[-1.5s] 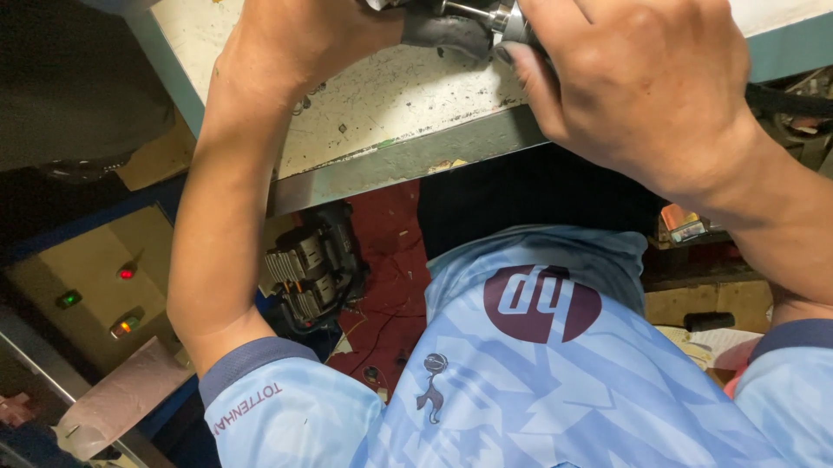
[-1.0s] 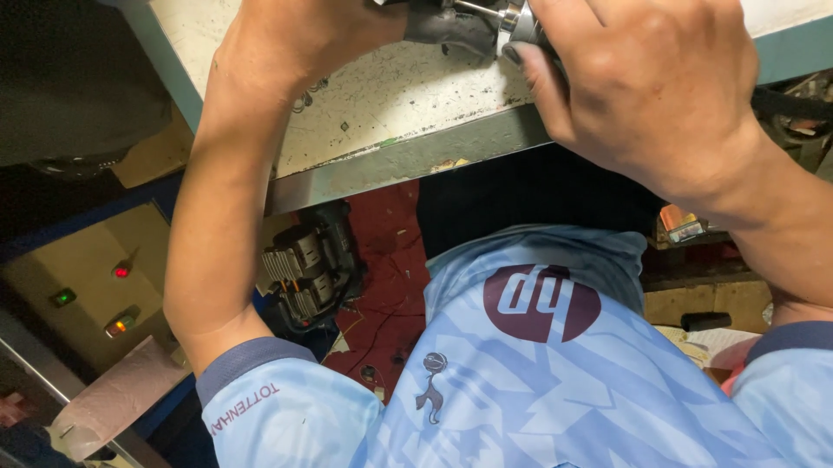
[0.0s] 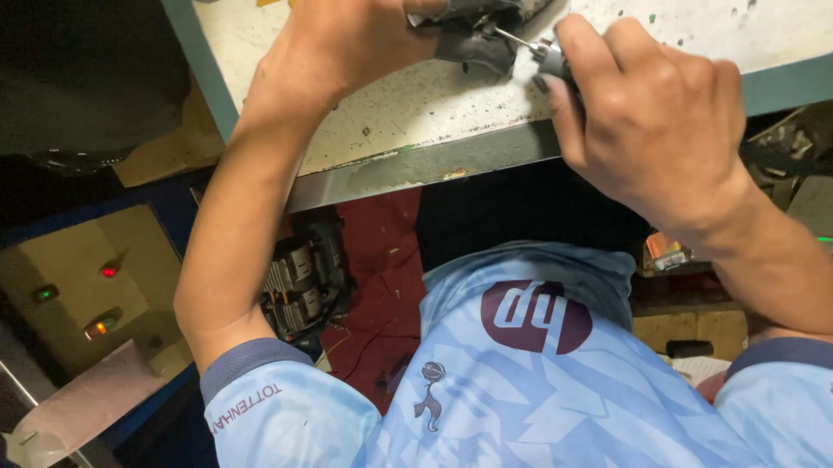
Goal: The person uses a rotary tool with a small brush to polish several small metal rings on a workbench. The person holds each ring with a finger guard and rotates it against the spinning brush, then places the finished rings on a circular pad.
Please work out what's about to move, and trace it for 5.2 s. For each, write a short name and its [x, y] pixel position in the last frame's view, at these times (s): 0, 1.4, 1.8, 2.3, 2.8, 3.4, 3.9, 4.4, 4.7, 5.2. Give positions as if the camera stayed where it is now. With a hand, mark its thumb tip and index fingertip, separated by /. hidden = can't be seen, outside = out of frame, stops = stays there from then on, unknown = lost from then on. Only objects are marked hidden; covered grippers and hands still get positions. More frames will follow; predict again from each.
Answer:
grey rotary tool handpiece with small brush: [557, 61] [680, 45] [678, 47] [681, 53] [666, 98] [572, 113] [558, 144] [528, 115] [516, 121] [524, 133]
small silver ring: [483, 26] hidden [361, 70] [371, 64] stops
left hand: [451, 22]/[434, 15] [383, 72]/[370, 83] [310, 86]/[267, 126] [282, 149]/[271, 164] [518, 193]/[510, 158] [589, 137]/[575, 54] [587, 141]/[583, 110] [549, 105]/[537, 105] [530, 118]/[520, 115] [544, 136]/[532, 119]
right hand: [549, 80]/[573, 30] [648, 50]/[662, 22] [653, 44]/[669, 19] [651, 53]/[667, 37] [670, 122]/[674, 11] [577, 127]/[678, 39] [554, 159]/[689, 59] [634, 215]/[659, 200] [670, 229]/[676, 221] [720, 238]/[726, 229]

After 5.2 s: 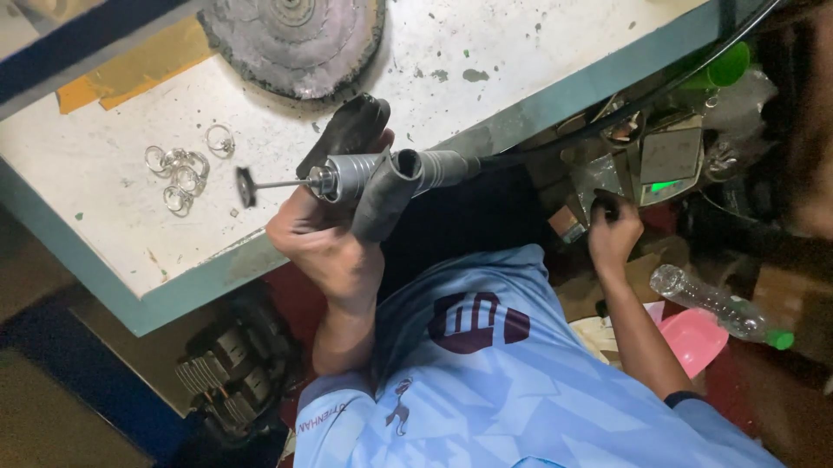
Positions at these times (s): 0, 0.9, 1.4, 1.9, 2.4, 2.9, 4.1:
small grey flat piece: [605, 203] [763, 80] outside [654, 31] outside outside outside
left hand: [399, 174]/[386, 159] [399, 177]/[384, 157] [399, 172]/[388, 169] [395, 176]/[378, 152] [395, 180]/[381, 147] [385, 184]/[371, 163] [369, 170]/[367, 168]
right hand: [601, 205]/[603, 196] [733, 113]/[743, 90] outside [668, 51]/[673, 17] outside outside outside

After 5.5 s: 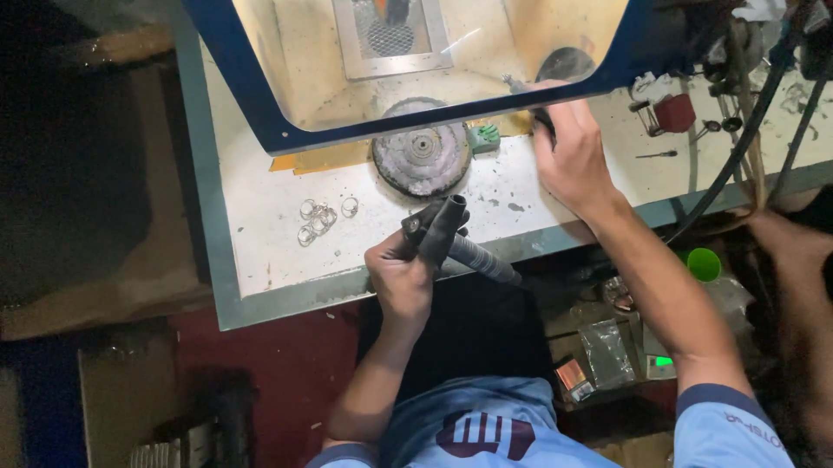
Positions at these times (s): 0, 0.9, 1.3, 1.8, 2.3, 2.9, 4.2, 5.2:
grey rotary tool handpiece with small brush: [462, 250] [463, 247] [473, 255] [537, 213] [535, 213] [507, 223] [474, 157] [473, 152]
black-handled hand tool: [540, 113] [540, 124] [531, 131] stops
small silver ring: [349, 207] [349, 207] [349, 207] [349, 207] [349, 207] [349, 207] [433, 180] [434, 172]
left hand: [452, 224]/[451, 210] [452, 233]/[453, 232] [461, 250]/[454, 277] [381, 257]/[356, 245] [321, 240]/[313, 253] [327, 263]/[307, 297] [350, 290]/[336, 278] [358, 286]/[343, 275]
right hand: [546, 123]/[528, 89] [549, 127]/[544, 114] [475, 270]/[493, 222] [526, 228]/[539, 190] [529, 229]/[535, 189] [484, 234]/[491, 204] [443, 178]/[444, 155] [442, 165]/[450, 152]

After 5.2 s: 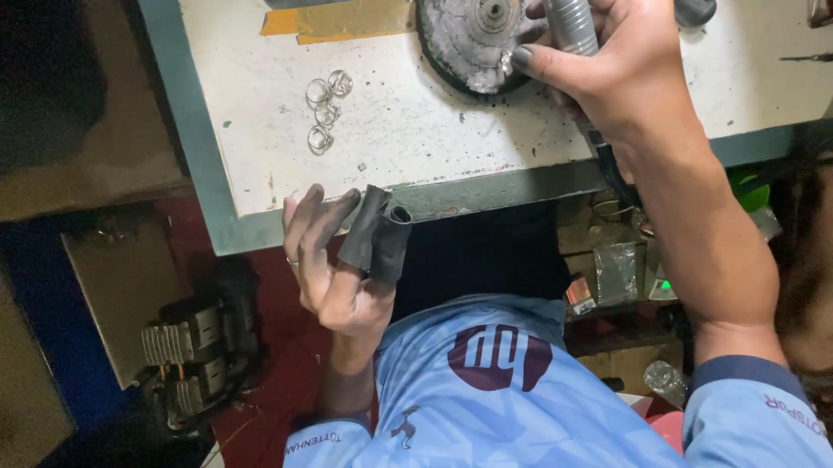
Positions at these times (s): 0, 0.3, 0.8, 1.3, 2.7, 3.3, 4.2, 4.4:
grey rotary tool handpiece with small brush: [573, 32] [575, 35] [557, 42] [560, 51] [552, 114] stops
small silver ring: [506, 61] [507, 59] [495, 76] hidden [519, 90] stops
left hand: [394, 223]/[374, 209] [430, 201]/[401, 192] [475, 124]/[470, 71] [480, 107]/[481, 84] [510, 73]/[475, 95] [509, 76]/[462, 103] [507, 84]/[470, 96] [503, 90]/[468, 96]
right hand: [519, 51]/[535, 31] [521, 47]/[542, 35] [515, 64]/[535, 41] [515, 79]/[542, 16] [548, 123]/[569, 103] [551, 125]/[559, 83] [553, 127]/[556, 75] [555, 128]/[557, 73]

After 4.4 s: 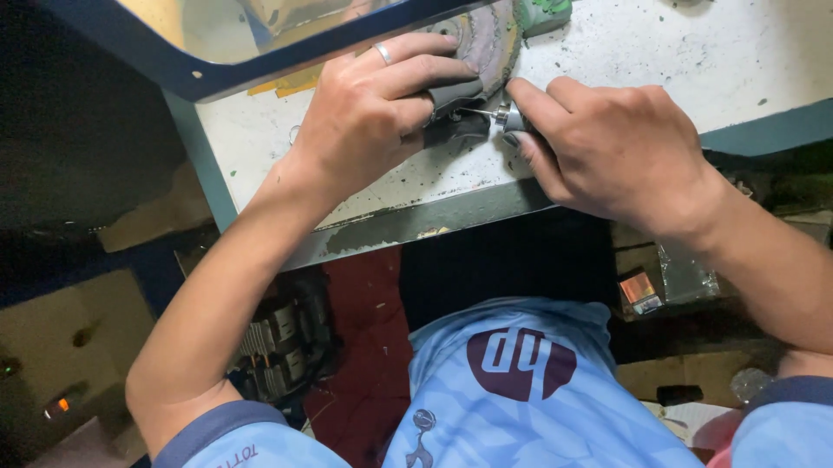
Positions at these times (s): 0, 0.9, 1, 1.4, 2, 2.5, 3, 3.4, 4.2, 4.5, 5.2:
grey rotary tool handpiece with small brush: [522, 120] [565, 130] [565, 129] [570, 124] [576, 122] [571, 119] [576, 119] [576, 119] [574, 120] [574, 118] [573, 159]
small silver ring: [454, 116] [361, 153] [345, 150] hidden hidden hidden hidden hidden hidden hidden hidden
left hand: [456, 109]/[415, 122] [325, 145]/[306, 186] [326, 161]/[301, 179] [286, 173]/[255, 188] [299, 157]/[278, 160] [253, 187]/[247, 127] [340, 175]/[265, 91] [293, 155]/[255, 132] [296, 148]/[257, 178] [308, 170]/[233, 199] [488, 240]/[450, 197]
right hand: [525, 136]/[520, 78] [564, 149]/[554, 89] [563, 146]/[555, 92] [569, 144]/[557, 87] [574, 139]/[559, 86] [575, 139]/[557, 86] [575, 137]/[558, 84] [570, 137]/[559, 84] [564, 136]/[558, 83] [567, 135]/[558, 83] [577, 172]/[563, 106]

